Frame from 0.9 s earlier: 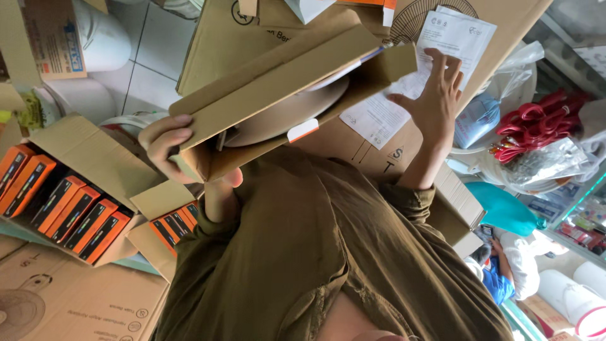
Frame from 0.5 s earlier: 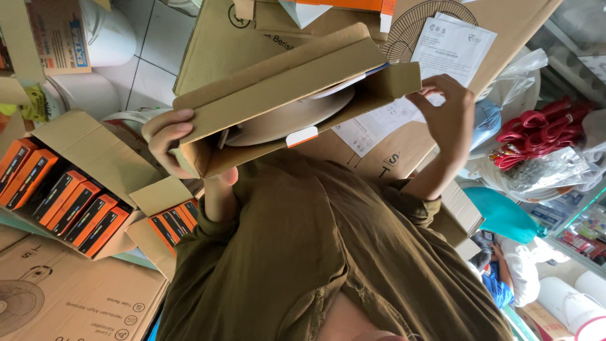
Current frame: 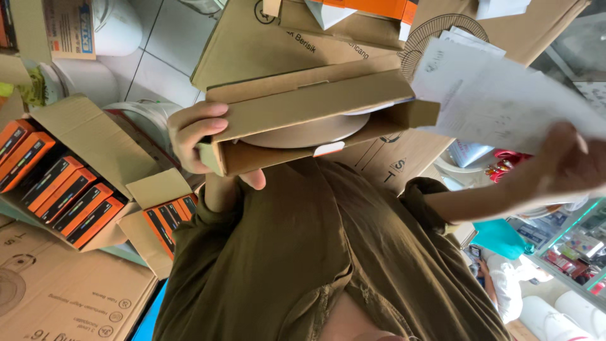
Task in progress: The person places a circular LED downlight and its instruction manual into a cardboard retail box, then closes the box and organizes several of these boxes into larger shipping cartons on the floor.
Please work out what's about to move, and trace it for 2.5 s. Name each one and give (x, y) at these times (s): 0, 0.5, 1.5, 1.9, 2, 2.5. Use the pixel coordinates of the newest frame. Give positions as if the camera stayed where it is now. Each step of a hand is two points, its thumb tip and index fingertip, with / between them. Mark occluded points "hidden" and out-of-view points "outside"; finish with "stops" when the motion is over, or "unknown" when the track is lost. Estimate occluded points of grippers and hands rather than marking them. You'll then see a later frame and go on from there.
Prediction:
open cardboard retail box with round LED downlight: (308, 118) (283, 96) (309, 76) (265, 78) (255, 79) (252, 85)
white paper instruction manual: (502, 97) (451, 78) (466, 70) (396, 93) (370, 97) (350, 108)
left hand: (266, 191)/(222, 124) (228, 171)/(177, 108) (243, 134)/(212, 58) (217, 128)/(183, 49) (210, 126)/(176, 48) (212, 140)/(178, 55)
right hand: (563, 123)/(572, 124) (435, 49)/(465, 27) (472, 67)/(523, 57) (410, 102)/(464, 74) (392, 108)/(440, 79) (360, 119)/(404, 104)

